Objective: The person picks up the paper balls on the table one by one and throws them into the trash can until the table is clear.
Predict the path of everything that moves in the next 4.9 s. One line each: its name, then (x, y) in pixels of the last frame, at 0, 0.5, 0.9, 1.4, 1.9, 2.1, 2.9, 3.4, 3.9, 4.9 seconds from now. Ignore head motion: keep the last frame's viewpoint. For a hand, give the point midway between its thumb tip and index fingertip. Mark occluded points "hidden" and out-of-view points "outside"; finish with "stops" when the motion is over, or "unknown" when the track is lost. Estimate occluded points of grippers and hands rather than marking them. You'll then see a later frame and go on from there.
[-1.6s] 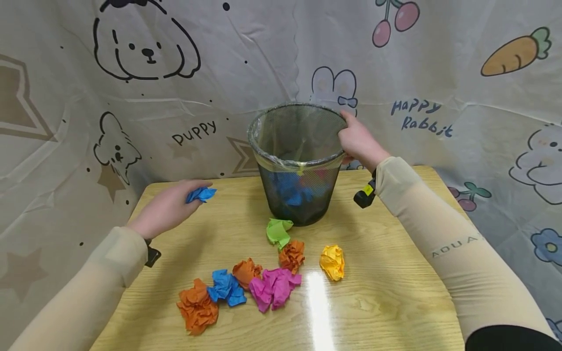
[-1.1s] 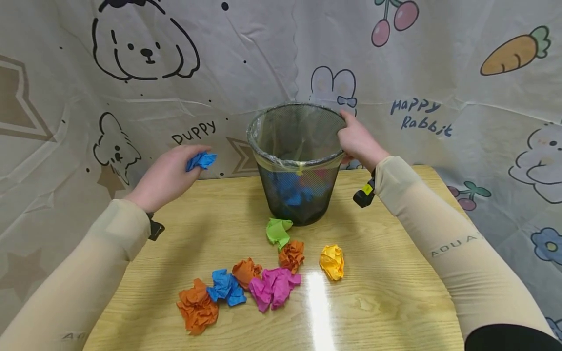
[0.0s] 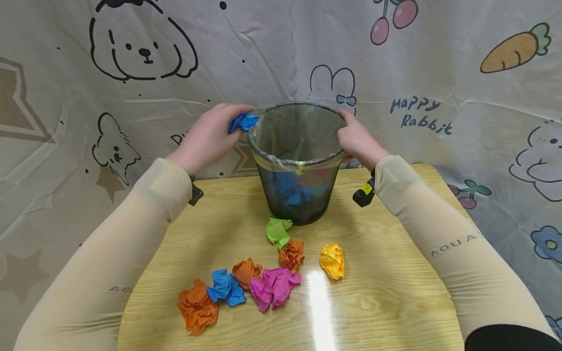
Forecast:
blue crumpled paper ball: (243, 123) (292, 124) (296, 128) (302, 143) hidden hidden hidden hidden hidden hidden
left hand: (244, 120) (288, 123) (293, 126) (295, 124) (284, 122) (271, 124) (232, 183) (249, 243) (257, 278) (254, 269)

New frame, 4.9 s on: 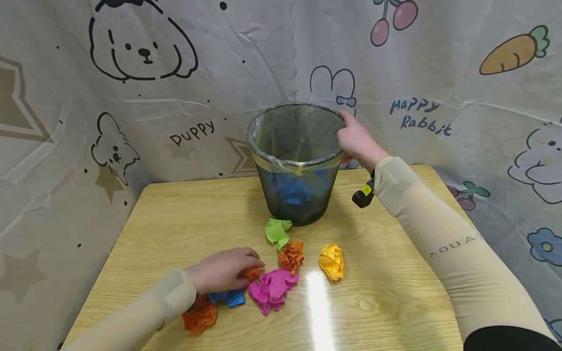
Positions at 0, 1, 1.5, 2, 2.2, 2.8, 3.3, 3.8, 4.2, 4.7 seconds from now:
small orange crumpled paper ball: (252, 273) (245, 234) (237, 209) (232, 191) (231, 179) (237, 147) (256, 131) (276, 121) (284, 128) (286, 139)
left hand: (254, 270) (248, 234) (243, 211) (240, 192) (238, 180) (245, 150) (263, 133) (280, 126) (287, 131) (289, 124)

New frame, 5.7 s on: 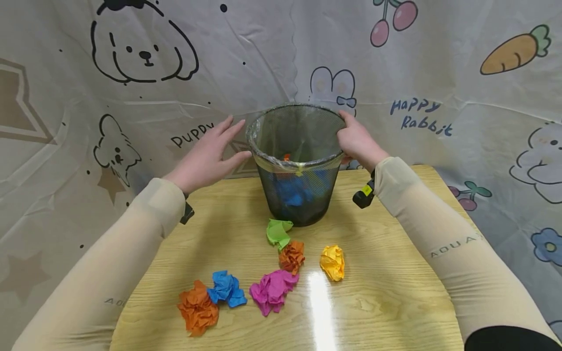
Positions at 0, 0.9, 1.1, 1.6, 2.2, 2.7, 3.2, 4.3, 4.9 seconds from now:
blue crumpled paper ball: (227, 289) (227, 289) (227, 289) (233, 293) (239, 280) (241, 269) (236, 254) (220, 201) (213, 171)
left hand: (243, 139) (250, 252) (249, 268) (242, 282) (240, 274) (241, 263) (241, 245) (227, 196) (220, 164)

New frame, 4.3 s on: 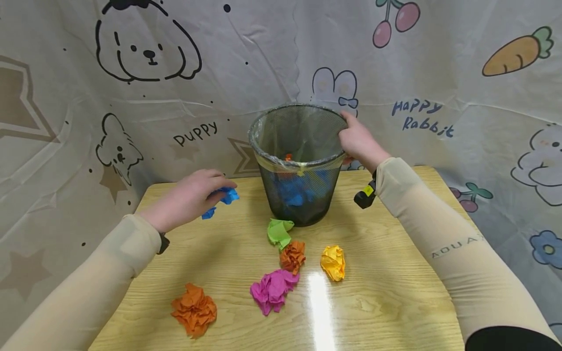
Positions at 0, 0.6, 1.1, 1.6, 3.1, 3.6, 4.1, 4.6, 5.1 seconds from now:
blue crumpled paper ball: (222, 199) (216, 169) (203, 142) (231, 135) hidden hidden hidden hidden hidden
left hand: (229, 195) (222, 163) (211, 137) (237, 128) (291, 120) (279, 125) (258, 141) (251, 166) (264, 216)

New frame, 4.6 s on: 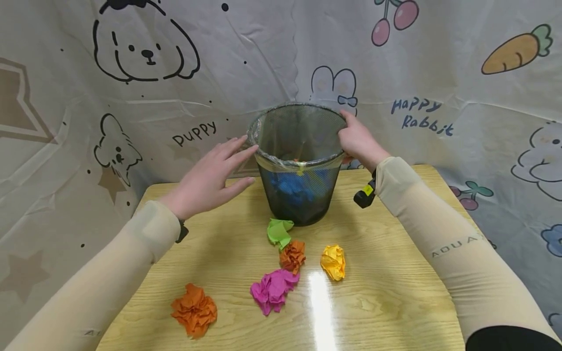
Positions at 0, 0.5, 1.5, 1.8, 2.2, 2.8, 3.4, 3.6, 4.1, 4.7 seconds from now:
pink crumpled paper ball: (274, 291) (274, 291) (276, 291) (279, 291) (279, 291) (274, 285) (281, 249) (284, 238) (288, 219) (288, 193)
left hand: (251, 165) (265, 216) (277, 289) (278, 295) (277, 299) (268, 291) (276, 256) (278, 247) (282, 227) (281, 204)

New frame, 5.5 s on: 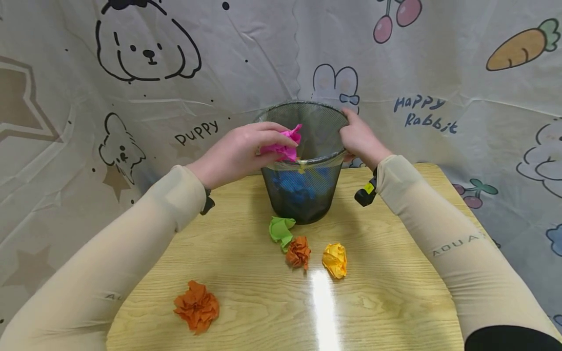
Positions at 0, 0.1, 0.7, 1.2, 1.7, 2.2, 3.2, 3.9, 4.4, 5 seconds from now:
pink crumpled paper ball: (285, 143) (284, 137) (282, 126) (284, 130) (288, 148) (294, 166) stops
large orange crumpled paper ball: (197, 307) (197, 307) (197, 307) (197, 307) (197, 307) (197, 307) (197, 307) (197, 307) (202, 315) (210, 300)
left hand: (283, 157) (282, 150) (283, 135) (284, 136) (288, 134) (276, 126) (247, 195) (238, 264) (219, 305) (217, 296)

